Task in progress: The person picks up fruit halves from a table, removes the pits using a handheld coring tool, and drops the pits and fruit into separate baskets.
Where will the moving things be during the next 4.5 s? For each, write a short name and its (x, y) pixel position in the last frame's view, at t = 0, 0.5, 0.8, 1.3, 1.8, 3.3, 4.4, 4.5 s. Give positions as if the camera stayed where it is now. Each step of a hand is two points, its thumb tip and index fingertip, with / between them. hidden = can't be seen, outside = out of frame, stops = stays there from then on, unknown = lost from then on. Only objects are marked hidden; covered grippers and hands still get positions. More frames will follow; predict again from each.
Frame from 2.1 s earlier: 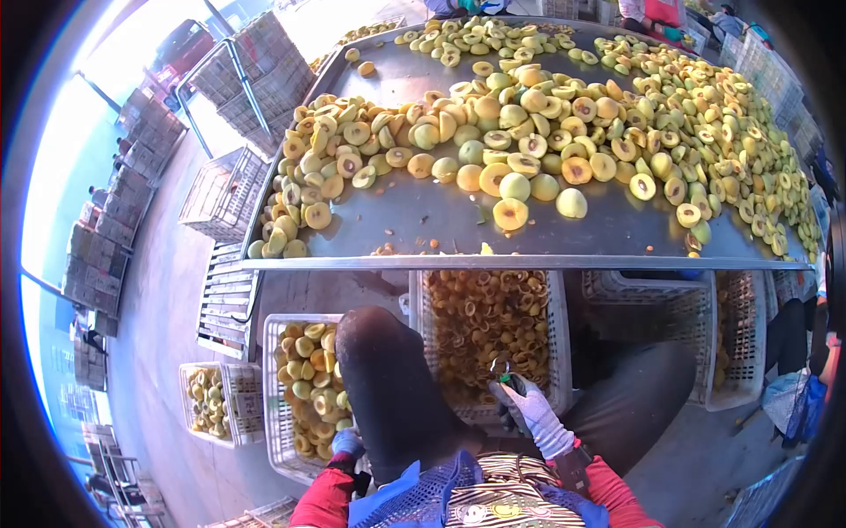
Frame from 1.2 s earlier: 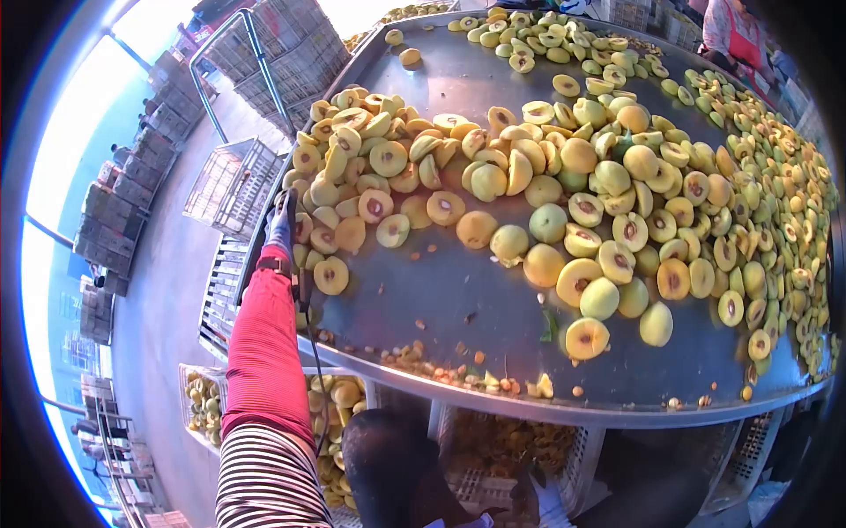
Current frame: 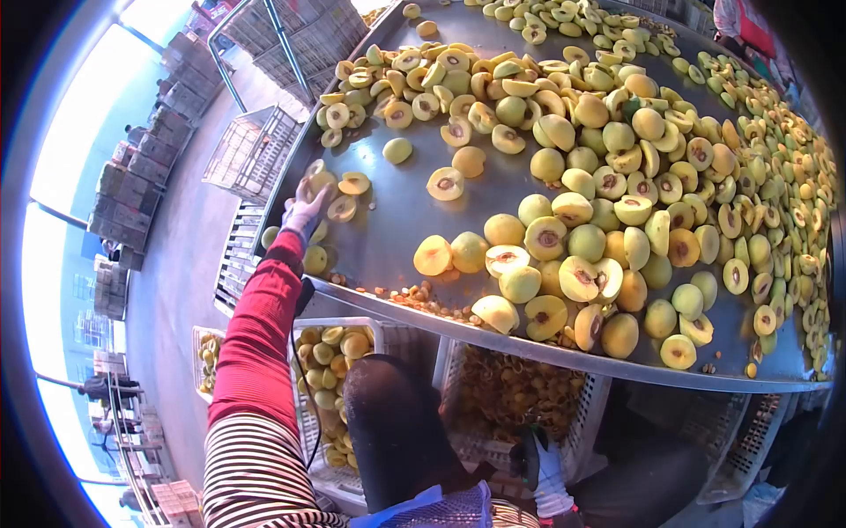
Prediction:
green-handled coring tool: (534, 428) (539, 427) (539, 433) (535, 427) (577, 444) (531, 499) (576, 438) (563, 469)
yellow peach half: hidden hidden hidden (511, 209) (563, 381) (353, 422) hidden hidden
orange-yellow peach half: hidden hidden hidden hidden hidden (510, 372) (553, 469) (531, 470)
left hand: (330, 197)/(308, 181) (422, 241)/(416, 231) (408, 189)/(389, 176) (527, 226)/(509, 193) (581, 350)/(577, 327) (354, 418)/(342, 390) (543, 444)/(553, 421) (513, 440)/(528, 427)
right hand: (529, 432)/(520, 433) (533, 431)/(524, 431) (537, 436)/(526, 437) (525, 434)/(522, 433) (569, 449)/(554, 438) (549, 495)/(524, 517) (554, 454)/(562, 434) (548, 476)/(556, 464)

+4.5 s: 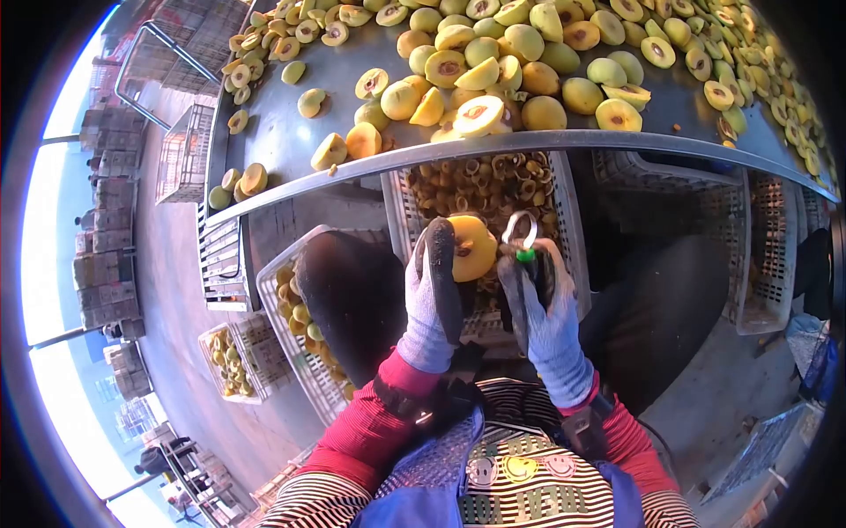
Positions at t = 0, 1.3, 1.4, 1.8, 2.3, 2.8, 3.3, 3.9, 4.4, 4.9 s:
green-handled coring tool: (525, 255) (504, 300) (504, 303) (510, 297) (514, 311) (519, 325) (511, 328) (526, 319) (530, 290) (517, 281)
orange-yellow peach half: (468, 248) (492, 280) (493, 280) (497, 279) (516, 285) (523, 300) (505, 309) (471, 283) (325, 303) hidden
left hand: (439, 226)/(465, 222) (459, 266)/(475, 245) (463, 265)/(474, 248) (472, 266)/(483, 248) (515, 264)/(512, 253) (512, 263)/(536, 268) (517, 300)/(512, 268) (456, 243)/(481, 247) (303, 308)/(306, 286) (350, 149)/(324, 143)
right hand: (507, 265)/(514, 253) (501, 319)/(510, 289) (500, 322)/(506, 291) (510, 318)/(517, 287) (512, 327)/(505, 305) (535, 307)/(528, 360) (527, 311)/(522, 360) (539, 306)/(522, 343) (542, 277)/(514, 306) (526, 279)/(496, 290)

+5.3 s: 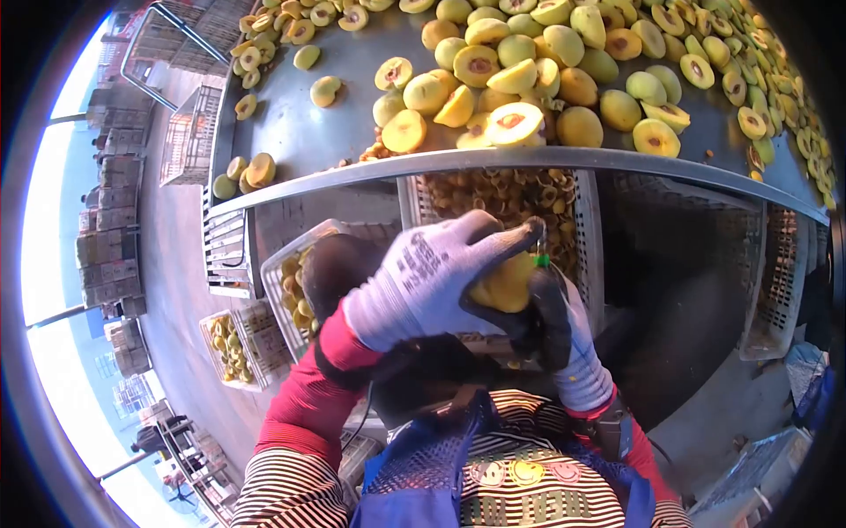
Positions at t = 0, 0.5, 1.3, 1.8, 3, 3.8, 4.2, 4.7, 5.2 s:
green-handled coring tool: (542, 260) (529, 291) (523, 342) (530, 337) (543, 351) (566, 274) (572, 280) (558, 278) (554, 285)
pale yellow peach half: (504, 281) (487, 291) (503, 317) (506, 317) (423, 314) hidden hidden hidden hidden
orange peach half: (404, 131) (404, 131) (404, 131) (404, 131) (404, 131) (429, 130) (304, 306) hidden hidden
greenish peach half: (390, 108) (390, 108) (390, 108) (390, 108) (390, 108) (390, 108) (390, 108) (399, 95) (520, 257)
left hand: (492, 322)/(523, 234) (462, 272)/(489, 254) (511, 310)/(507, 289) (528, 319)/(503, 289) (384, 319)/(411, 274) (454, 133)/(438, 117) (292, 299)/(284, 291) (416, 116)/(383, 91) (509, 226)/(526, 213)
right hand: (541, 266)/(515, 274) (516, 314)/(521, 287) (511, 360)/(504, 336) (516, 356)/(515, 324) (559, 335)/(539, 378) (570, 278)/(536, 300) (576, 283)/(547, 308) (560, 284)/(536, 307) (548, 310)/(553, 273)

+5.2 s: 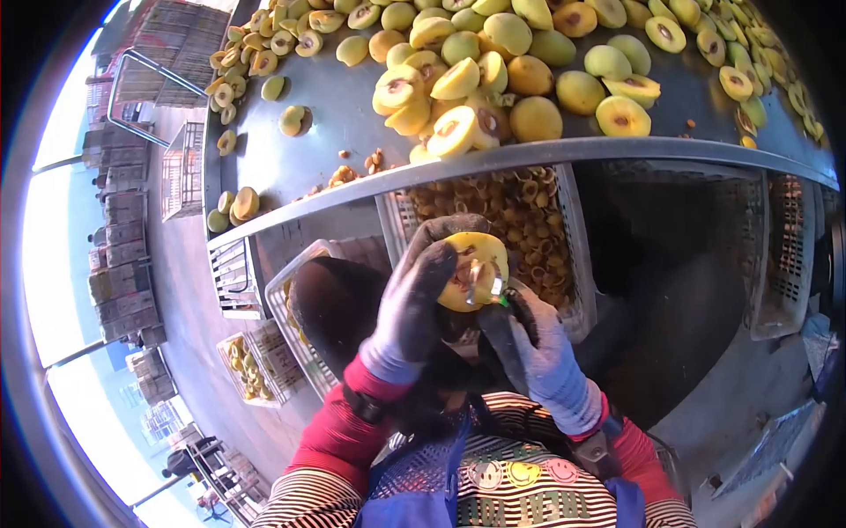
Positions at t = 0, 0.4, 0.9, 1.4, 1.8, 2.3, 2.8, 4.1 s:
green-handled coring tool: (502, 298) (489, 332) (505, 362) (489, 334) (473, 341) (449, 350) (475, 367) (533, 325)
greenish peach half: (471, 271) (478, 309) (459, 321) hidden hidden hidden hidden hidden
large yellow peach half: (452, 132) (452, 132) (452, 132) (451, 195) (449, 251) (447, 320) (472, 344) hidden
yellow peach half: hidden hidden hidden hidden hidden (420, 157) (420, 157) (450, 157)
left hand: (443, 245)/(470, 225) (453, 294)/(474, 268) (422, 308)/(466, 297) (411, 197)/(375, 175) (494, 178)/(431, 116) (414, 313)/(437, 290) (432, 343)/(455, 318) (453, 186)/(442, 133)
right hand: (497, 324)/(502, 285) (472, 365)/(481, 329) (520, 345)/(512, 402) (514, 303)/(487, 329) (554, 274)/(523, 270) (452, 363)/(446, 340) (472, 379)/(462, 364) (560, 304)/(513, 372)

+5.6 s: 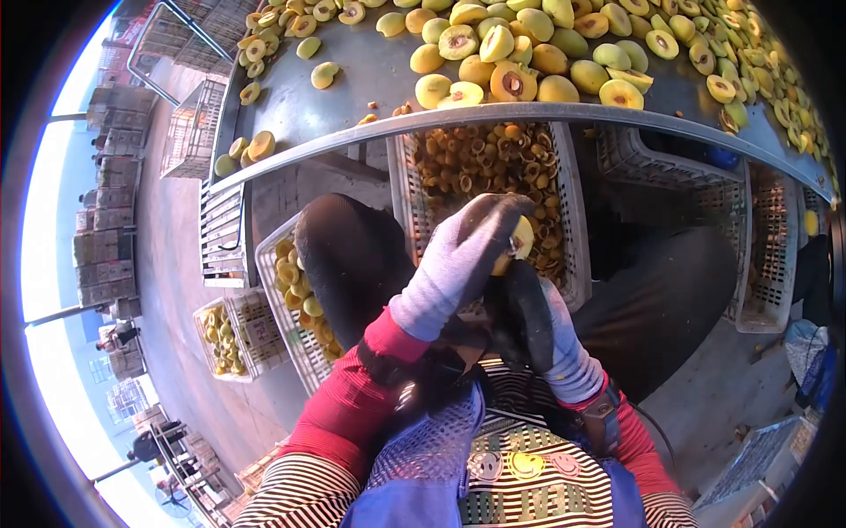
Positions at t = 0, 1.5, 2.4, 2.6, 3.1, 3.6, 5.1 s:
green-handled coring tool: (513, 257) (520, 268) (514, 218) (514, 232) (536, 245) (512, 268) (529, 228)
yellow peach half: (512, 242) (284, 248) hidden hidden hidden hidden hidden
yellow peach half: (432, 91) (432, 91) (497, 184) (492, 208) (500, 230) (496, 237) hidden
left hand: (512, 216)/(521, 207) (269, 231)/(256, 240) (462, 144)/(508, 147) (466, 174)/(496, 176) (512, 216)/(519, 200) (468, 212)/(495, 207) (493, 84)/(469, 73)
right hand: (517, 270)/(492, 289) (535, 258)/(520, 288) (496, 238)/(510, 206) (500, 251)/(515, 224) (511, 254)/(521, 236) (502, 284)/(508, 257) (535, 227)/(512, 260)

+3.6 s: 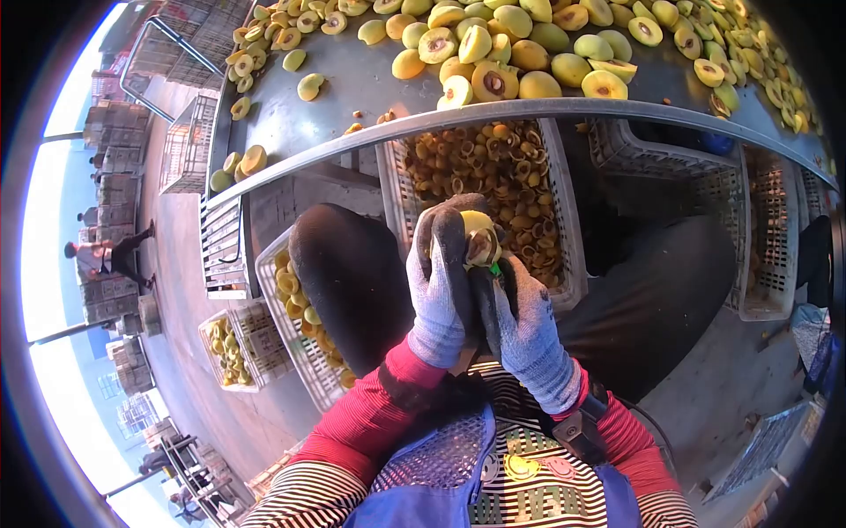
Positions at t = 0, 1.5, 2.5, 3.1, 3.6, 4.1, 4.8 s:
green-handled coring tool: (494, 269) (514, 227) (501, 279) (505, 248) (525, 222) (526, 230) (513, 236)
yellow peach half: (455, 92) (458, 99) (506, 238) hidden hidden hidden hidden
left hand: (444, 217)/(475, 209) (473, 85)/(450, 76) (485, 206)/(507, 219) (276, 179)/(260, 175) (317, 90)/(329, 101) (467, 213)/(448, 215) (495, 253)/(487, 248)
right hand: (484, 286)/(491, 259) (521, 227)/(497, 261) (511, 266)/(492, 319) (517, 231)/(498, 269) (530, 215)/(508, 249) (529, 221)/(509, 251) (506, 226)/(497, 246)

